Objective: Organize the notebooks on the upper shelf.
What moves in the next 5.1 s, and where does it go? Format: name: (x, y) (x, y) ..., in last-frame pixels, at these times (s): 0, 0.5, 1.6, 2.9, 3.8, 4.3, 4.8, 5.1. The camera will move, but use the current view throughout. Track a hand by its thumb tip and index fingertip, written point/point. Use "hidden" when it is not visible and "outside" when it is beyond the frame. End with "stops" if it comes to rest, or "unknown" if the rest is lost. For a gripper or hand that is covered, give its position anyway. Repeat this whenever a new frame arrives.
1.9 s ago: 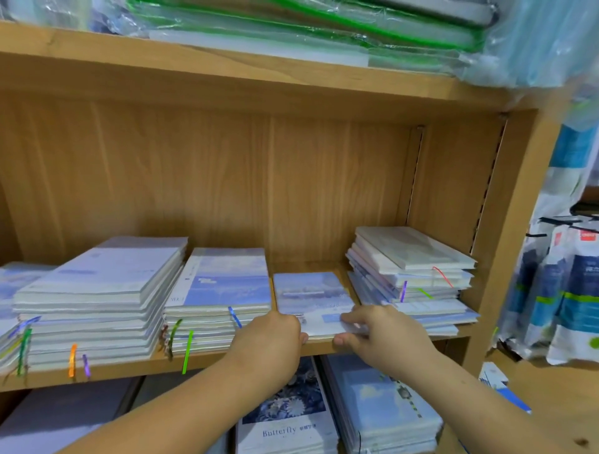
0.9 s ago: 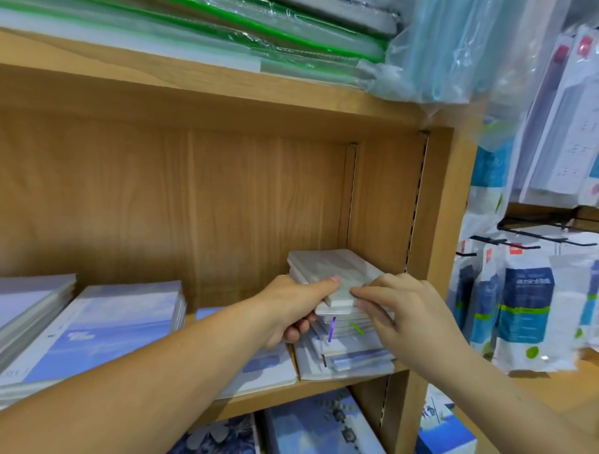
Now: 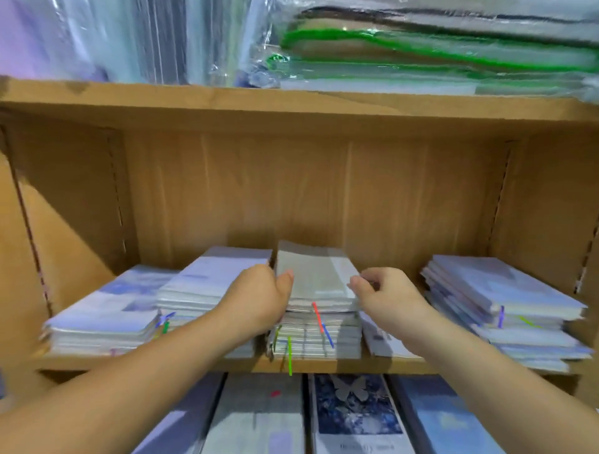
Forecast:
grey notebook with red ribbon: (316, 275) (313, 281) (337, 280) (227, 263) (232, 272) stops
lavender notebook with purple ribbon: (504, 283) (504, 283) (504, 283) (504, 283) (504, 283) (498, 281) (385, 254) (264, 228)
left hand: (289, 267)/(273, 304) (291, 312)/(274, 318) (306, 280)/(305, 300) (177, 292)/(142, 308) (463, 309)/(447, 317) (496, 288)/(492, 298) (371, 246)/(355, 271) (214, 224)/(189, 256)
right hand: (353, 275)/(362, 300) (339, 306)/(340, 302) (375, 282)/(372, 300) (216, 293)/(256, 291) (545, 299)/(536, 283) (554, 313)/(539, 295) (428, 252)/(424, 245) (275, 226)/(285, 229)

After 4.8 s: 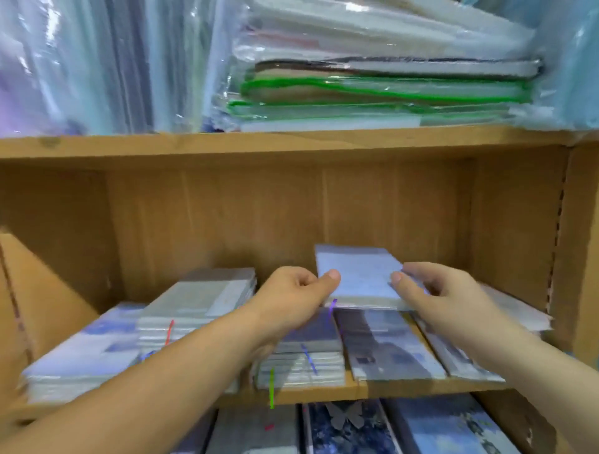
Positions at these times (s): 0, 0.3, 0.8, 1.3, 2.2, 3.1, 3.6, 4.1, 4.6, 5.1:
lavender notebook with purple ribbon: (361, 275) (253, 257) (228, 280) (221, 283) stops
pale pink notebook with green ribbon: (505, 307) (505, 307) (505, 307) (505, 307) (476, 299) (475, 299) (478, 324) (411, 287) (191, 258) (184, 268)
left hand: (339, 271)/(326, 297) (186, 260)/(162, 293) (144, 295)/(133, 317) (156, 313)/(132, 309) (469, 306)/(467, 334) (473, 303)/(472, 317) (450, 309)/(445, 334) (374, 290)/(355, 322) (152, 253)/(126, 284) (151, 272)/(142, 298)
right hand: (393, 273)/(392, 266) (247, 257)/(260, 258) (187, 291)/(215, 297) (194, 319)/(226, 275) (525, 335)/(506, 314) (522, 323)/(514, 316) (523, 327)/(513, 330) (446, 304)/(438, 317) (217, 256)/(239, 279) (190, 262)/(228, 295)

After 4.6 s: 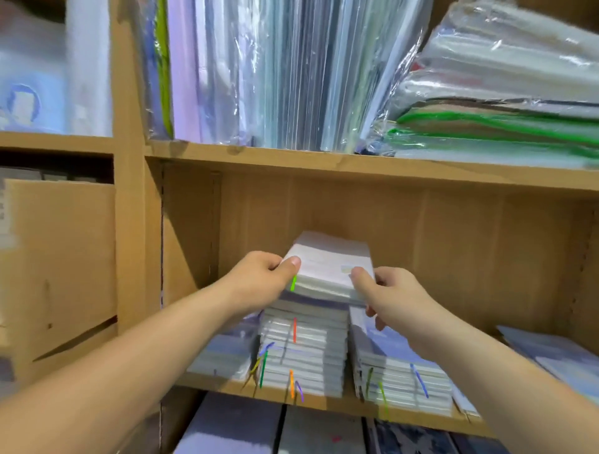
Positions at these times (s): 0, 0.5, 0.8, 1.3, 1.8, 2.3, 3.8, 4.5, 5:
pale pink notebook with green ribbon: (328, 265) (318, 273) (320, 274) (320, 275) (321, 274) (323, 272) (253, 250) stops
blue and white notebook with script title: (552, 354) (552, 354) (552, 354) (552, 354) (552, 354) (552, 354) (582, 372) outside (511, 355)
left hand: (299, 256)/(278, 280) (287, 272)/(272, 294) (286, 300)/(275, 297) (287, 293)/(275, 299) (285, 292)/(263, 297) (286, 296)/(262, 303) outside/(567, 418) (584, 369)/(585, 390) (490, 346)/(489, 366)
right hand: (354, 267)/(371, 292) (326, 269)/(348, 304) (317, 307)/(335, 311) (320, 300)/(336, 315) (325, 296)/(354, 315) (316, 312)/(344, 313) outside outside (570, 413)/(567, 380)

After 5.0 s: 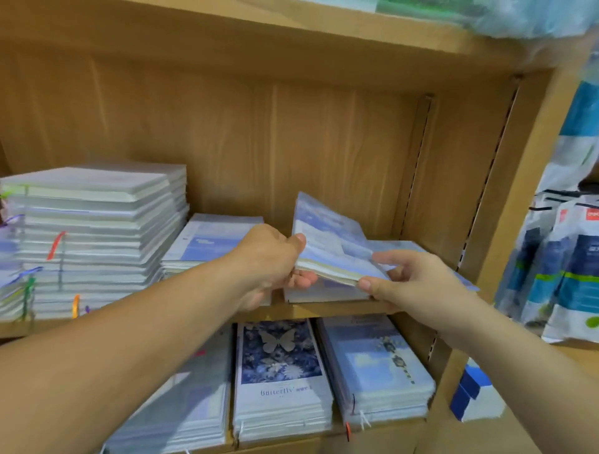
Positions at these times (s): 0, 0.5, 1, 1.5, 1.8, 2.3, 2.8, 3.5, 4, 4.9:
blue and white notebook with script title: (335, 243) (310, 265) (312, 261) (313, 265) (314, 270) (316, 267) (318, 265) stops
blue lighthouse-cover notebook: (412, 256) (412, 256) (412, 256) (412, 256) (412, 256) (412, 256) (412, 256) (412, 256) (412, 256) (434, 249)
left hand: (302, 233)/(301, 253) (305, 301)/(277, 310) (301, 293)/(287, 306) (306, 303)/(299, 304) (301, 301)/(289, 304) (298, 296)/(280, 306) (300, 287)/(279, 304) (286, 299)/(278, 311) (383, 296)/(366, 298) (402, 303)/(376, 293)
right hand: (357, 280)/(369, 255) (345, 305)/(377, 297) (346, 294)/(369, 268) (349, 298)/(366, 273) (343, 302)/(369, 301) (344, 303)/(377, 304) (349, 294)/(374, 296) (348, 302)/(376, 305) (446, 303)/(435, 277) (448, 273)/(441, 267)

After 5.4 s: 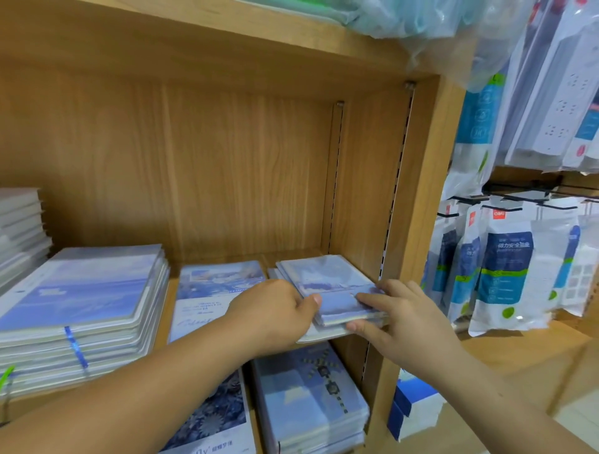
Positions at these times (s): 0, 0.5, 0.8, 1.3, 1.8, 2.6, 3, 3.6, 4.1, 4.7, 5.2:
blue lighthouse-cover notebook: (332, 286) (334, 294) (330, 293) (344, 328) (327, 320) (195, 305) (193, 301) (182, 309) (181, 329) stops
pale blue landscape-cover notebook: hidden hidden hidden hidden hidden (296, 305) (296, 305) (296, 305) (321, 319) (332, 302) (214, 279)
left hand: (319, 295)/(289, 327) (315, 342)/(289, 341) (312, 354)/(297, 349) (324, 344)/(309, 346) (316, 338)/(291, 359) (193, 323)/(174, 349) (184, 338)/(155, 357) (181, 346)/(151, 368) (298, 331)/(277, 373) (293, 309)/(293, 337) (182, 295)/(173, 330)
right hand: (349, 321)/(355, 292) (361, 303)/(373, 290) (354, 301)/(375, 294) (381, 343)/(398, 341) (369, 325)/(391, 325) (256, 320)/(267, 318) (255, 319)/(288, 322) (258, 339)/(296, 322) (371, 323)/(396, 355) (339, 363)/(348, 319) (257, 316)/(275, 283)

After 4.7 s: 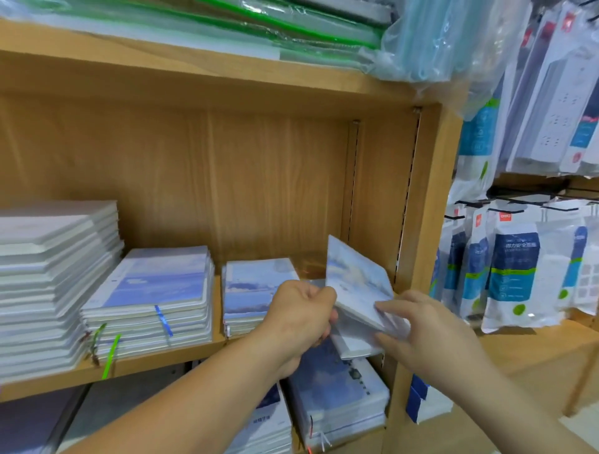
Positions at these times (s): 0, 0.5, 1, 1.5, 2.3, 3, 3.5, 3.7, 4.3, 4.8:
pale pink notebook with green ribbon: (45, 221) (45, 221) (45, 221) (45, 221) (45, 221) (45, 221) (45, 221) (45, 221) (45, 221) outside
pale blue landscape-cover notebook: (361, 284) (265, 269) (257, 280) (256, 282) (254, 288) stops
plain white notebook: (354, 337) (354, 337) (354, 337) (354, 337) (375, 305) (145, 276) (121, 270) (126, 271) (40, 294) (40, 294)
left hand: (326, 294)/(329, 314) (238, 283)/(230, 311) (241, 303)/(221, 323) (239, 310)/(219, 329) (350, 332)/(340, 345) (100, 304)/(94, 342) (90, 297)/(71, 324) (93, 299)/(73, 323) outside outside
right hand: (365, 336)/(371, 303) (295, 302)/(307, 276) (283, 315)/(315, 309) (276, 314)/(289, 286) (409, 312)/(413, 319) (158, 304)/(214, 247) (141, 302)/(207, 280) (152, 304)/(211, 283) (14, 196)/(70, 237) (9, 216)/(35, 249)

